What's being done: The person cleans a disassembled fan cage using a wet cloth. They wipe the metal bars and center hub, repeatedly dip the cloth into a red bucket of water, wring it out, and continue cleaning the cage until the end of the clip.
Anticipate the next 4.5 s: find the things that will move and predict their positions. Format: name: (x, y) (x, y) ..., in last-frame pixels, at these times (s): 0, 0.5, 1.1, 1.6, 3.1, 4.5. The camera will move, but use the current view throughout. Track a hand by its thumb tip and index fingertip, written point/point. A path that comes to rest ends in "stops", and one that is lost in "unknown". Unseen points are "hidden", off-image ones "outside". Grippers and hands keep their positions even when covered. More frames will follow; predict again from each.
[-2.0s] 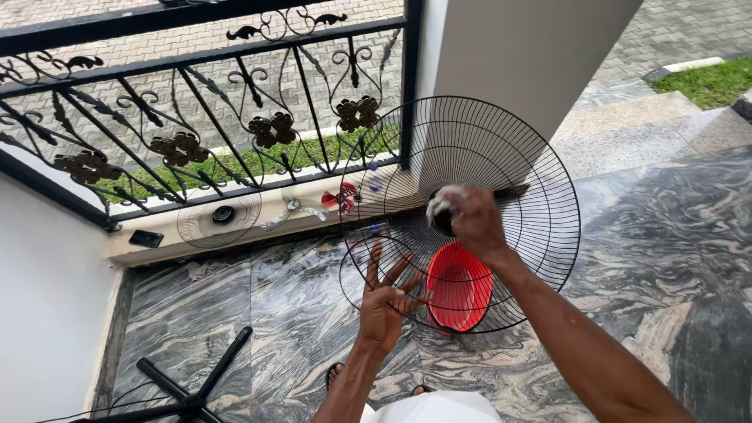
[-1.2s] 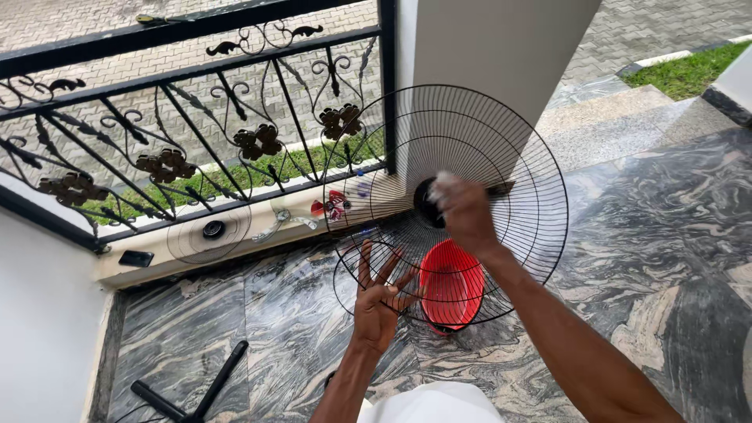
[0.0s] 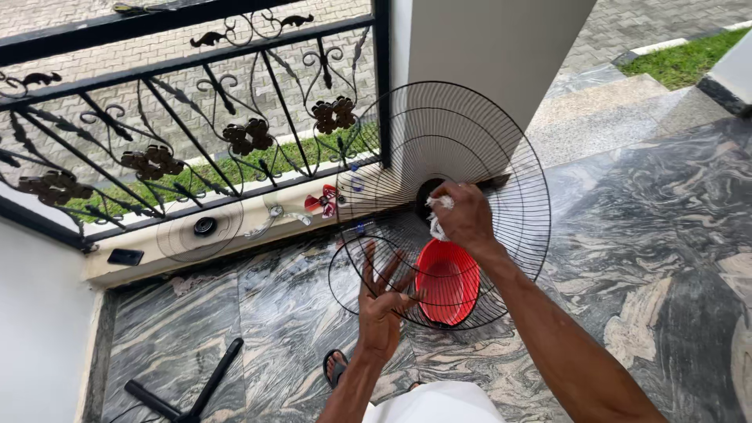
large black wire fan cage: (438, 202) (445, 206) (447, 199) (450, 199) (447, 199) (480, 217)
white cleaning cloth: (439, 216) (477, 206) (452, 223) (455, 221) (471, 217) (463, 210)
left hand: (403, 301)/(374, 246) (401, 299)/(371, 248) (405, 302)/(374, 246) (405, 297)/(375, 242) (402, 296)/(370, 243) (419, 305)/(397, 243)
right hand: (436, 206)/(438, 197) (473, 199)/(476, 189) (454, 214)/(456, 202) (457, 220)/(459, 203) (480, 217)/(473, 203) (472, 216)/(463, 212)

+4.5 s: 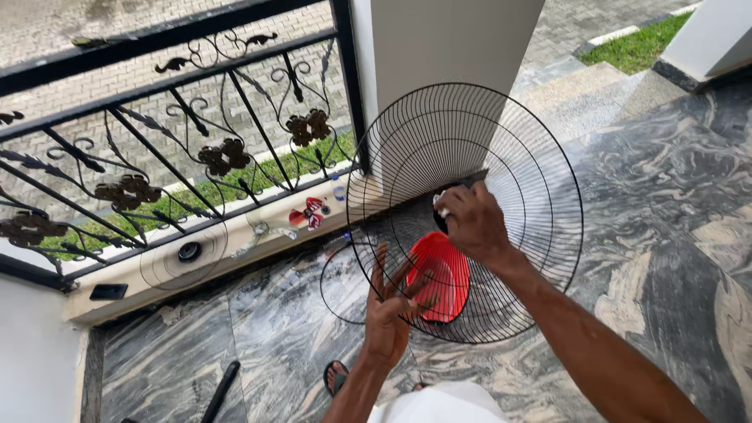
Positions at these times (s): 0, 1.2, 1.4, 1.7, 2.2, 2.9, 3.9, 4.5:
large black wire fan cage: (459, 210) (461, 212) (459, 213) (459, 216) (461, 215) (457, 217) (379, 153) (244, 56)
white cleaning cloth: (443, 206) (510, 209) (510, 210) (499, 198) (478, 199) (474, 198) (540, 227) (332, 150)
left hand: (408, 303)/(381, 245) (406, 306)/(378, 252) (405, 305)/(375, 253) (406, 307)/(377, 253) (403, 307)/(378, 252) (405, 307)/(378, 254) (346, 234)/(315, 213) (230, 124)/(197, 118)
right hand: (452, 210)/(443, 207) (506, 177)/(506, 178) (511, 181)/(519, 176) (500, 172)/(508, 161) (477, 199)/(483, 182) (479, 216)/(474, 202) (546, 212)/(549, 204) (324, 117)/(323, 127)

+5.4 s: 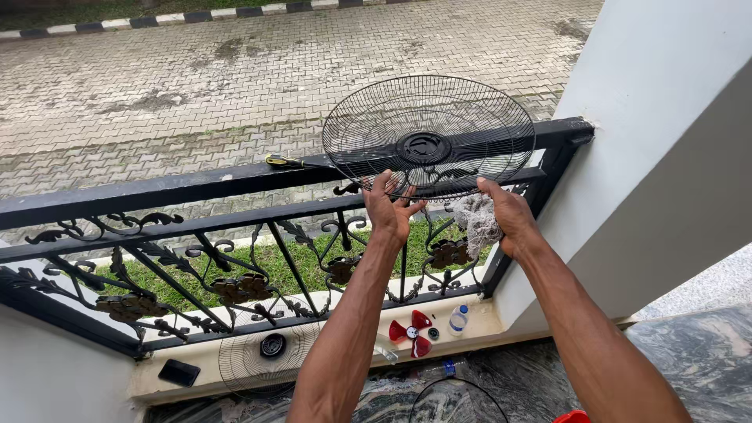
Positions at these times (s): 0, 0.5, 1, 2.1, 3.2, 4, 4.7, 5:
white cleaning cloth: (476, 221) (472, 230) (490, 256) outside outside outside outside outside
left hand: (390, 174)/(368, 184) (390, 175)/(383, 175) (383, 186)/(384, 191) outside outside outside outside outside
right hand: (481, 181)/(476, 191) (487, 179)/(469, 202) (510, 207)/(485, 225) outside outside outside outside outside

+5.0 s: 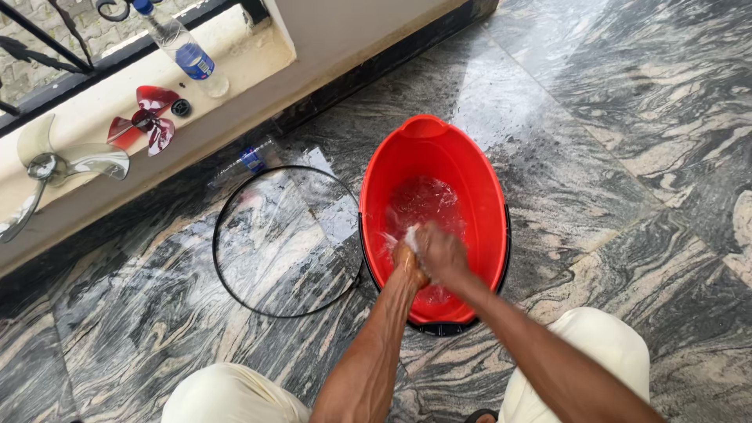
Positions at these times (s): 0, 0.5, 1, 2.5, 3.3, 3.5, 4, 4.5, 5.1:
white cleaning cloth: (412, 240) (407, 259) (422, 228) (438, 201) (438, 195) (440, 202) (446, 231) (437, 221) (486, 181)
left hand: (400, 226)/(421, 230) (382, 235)/(404, 239) (404, 212)/(422, 211) (427, 221)/(423, 200) (396, 198)/(447, 204) (388, 191)/(445, 199) (434, 214)/(461, 212) (449, 247)/(441, 245) (465, 180)/(519, 175)
right hand: (423, 232)/(425, 239) (419, 268)/(419, 264) (415, 246)/(423, 242) (459, 191)/(452, 192) (452, 201)/(444, 168) (445, 217)/(430, 188) (441, 187)/(417, 200) (435, 203)/(428, 193) (501, 121)/(476, 102)

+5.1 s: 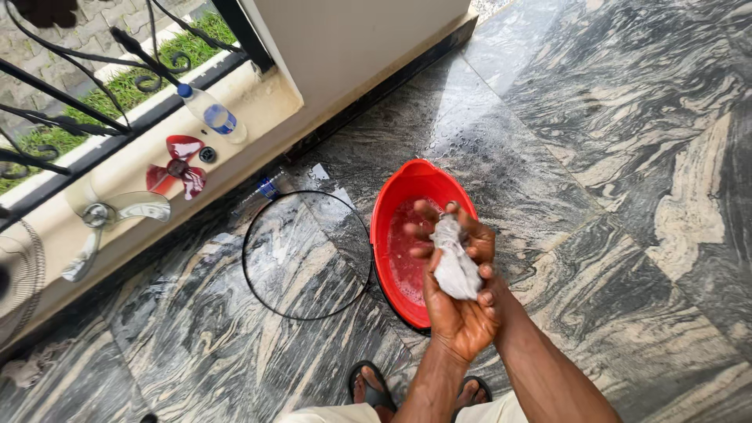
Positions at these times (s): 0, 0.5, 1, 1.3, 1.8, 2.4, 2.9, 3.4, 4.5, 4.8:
white cleaning cloth: (454, 260) (478, 228) (459, 190) (454, 178) (461, 189) (622, 213) (634, 229) (504, 187) (515, 162) outside
left hand: (440, 257)/(475, 256) (515, 266)/(508, 273) (496, 224)/(475, 243) (503, 207)/(477, 223) (501, 209)/(469, 222) (641, 243)/(639, 291) (720, 282)/(661, 322) (540, 194)/(502, 220) (549, 225)/(518, 245) outside/(672, 341)
right hand: (463, 216)/(445, 205) (443, 168)/(426, 166) (449, 130)/(443, 146) (439, 104)/(443, 125) (447, 89)/(451, 136) (622, 51)/(582, 90) outside/(497, 93) (475, 61)/(456, 102) (563, 37)/(512, 96) outside

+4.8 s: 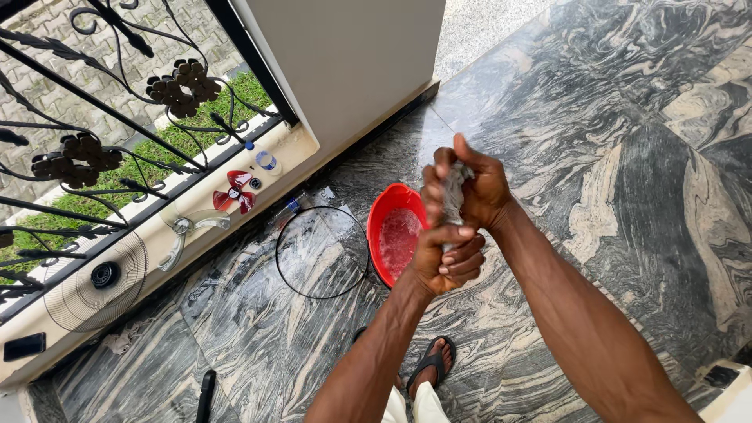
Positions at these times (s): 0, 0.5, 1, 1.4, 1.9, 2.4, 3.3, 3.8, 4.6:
white cleaning cloth: (454, 202) (445, 214) (431, 203) (427, 201) (431, 214) (425, 210) (420, 158) (431, 138) (362, 149)
left hand: (469, 230)/(452, 245) (468, 222)/(464, 229) (450, 202)/(437, 210) (449, 206)/(434, 214) (447, 211)/(433, 213) (442, 214)/(431, 219) (435, 157)/(416, 158) (448, 141)/(441, 146) (343, 165)/(360, 159)
right hand: (456, 135)/(447, 175) (427, 142)/(415, 169) (419, 136)/(413, 159) (416, 143)/(412, 162) (422, 138)/(423, 177) (420, 141)/(418, 182) (401, 92)/(407, 127) (454, 83)/(439, 72) (378, 101)/(370, 82)

